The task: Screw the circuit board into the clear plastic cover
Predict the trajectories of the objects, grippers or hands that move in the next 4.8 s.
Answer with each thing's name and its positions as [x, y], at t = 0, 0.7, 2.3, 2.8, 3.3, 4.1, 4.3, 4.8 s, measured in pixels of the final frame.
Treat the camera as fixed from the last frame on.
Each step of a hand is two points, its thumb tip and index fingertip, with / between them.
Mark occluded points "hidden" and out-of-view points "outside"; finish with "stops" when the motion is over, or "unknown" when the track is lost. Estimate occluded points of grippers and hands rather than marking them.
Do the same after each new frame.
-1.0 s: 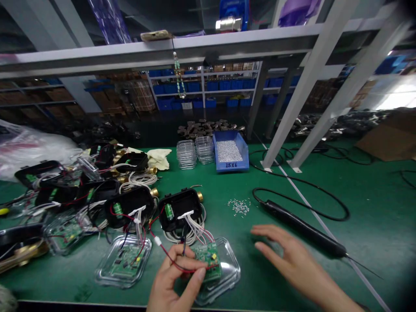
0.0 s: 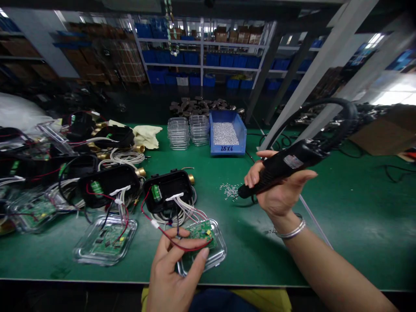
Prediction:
green circuit board: [200, 236] [198, 240] [204, 239] [209, 242] [210, 242] [209, 245] [208, 245] [205, 246]
black electric screwdriver: [283, 166] [303, 174] hidden hidden [302, 205] [269, 225] [263, 225] [230, 220]
left hand: [202, 251]/[201, 242] [210, 244]/[199, 232] [209, 246]/[211, 242] [212, 249]/[213, 245] [211, 247]/[214, 244] stops
right hand: [323, 171]/[259, 156] [385, 171]/[281, 163] unknown

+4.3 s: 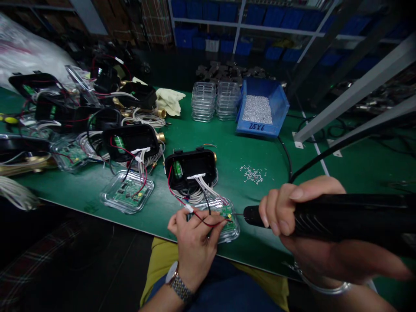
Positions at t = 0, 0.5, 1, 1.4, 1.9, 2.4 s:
black electric screwdriver: [338, 220] [299, 199] [304, 194] [332, 156] [391, 168] outside
left hand: [221, 221]/[225, 221] [221, 220]/[224, 222] [220, 220]/[223, 220] [218, 221]/[220, 215] [230, 234]/[228, 243] [233, 212]/[232, 202]

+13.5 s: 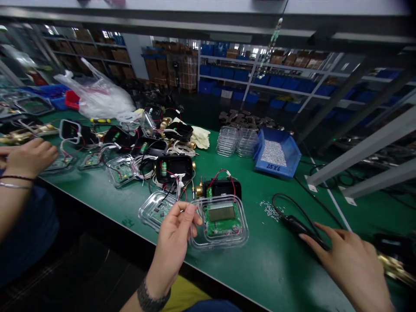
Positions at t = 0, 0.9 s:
clear plastic cover: [219, 222] [184, 243]
green circuit board: [221, 218] [186, 244]
black meter housing with brass fitting and wires: [222, 188] [218, 200]
left hand: [194, 206]/[196, 213] [160, 234]/[171, 239]
right hand: [305, 235]/[316, 225] [232, 205]/[232, 187]

